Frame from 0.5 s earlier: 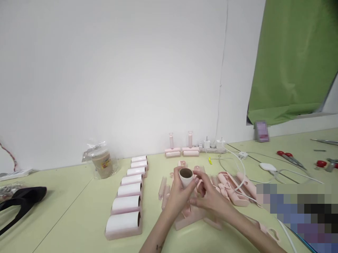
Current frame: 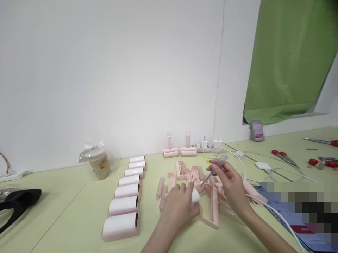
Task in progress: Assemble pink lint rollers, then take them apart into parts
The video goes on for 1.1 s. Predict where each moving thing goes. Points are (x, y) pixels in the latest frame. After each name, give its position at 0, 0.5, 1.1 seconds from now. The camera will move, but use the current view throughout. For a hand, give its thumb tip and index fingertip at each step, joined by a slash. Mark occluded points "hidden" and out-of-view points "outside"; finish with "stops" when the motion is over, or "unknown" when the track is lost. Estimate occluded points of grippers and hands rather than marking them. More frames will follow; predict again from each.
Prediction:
white lint roll: (192, 195) (191, 213) (190, 208)
left hand: (195, 203)/(193, 188) (211, 238)/(195, 197) (202, 227)/(192, 193)

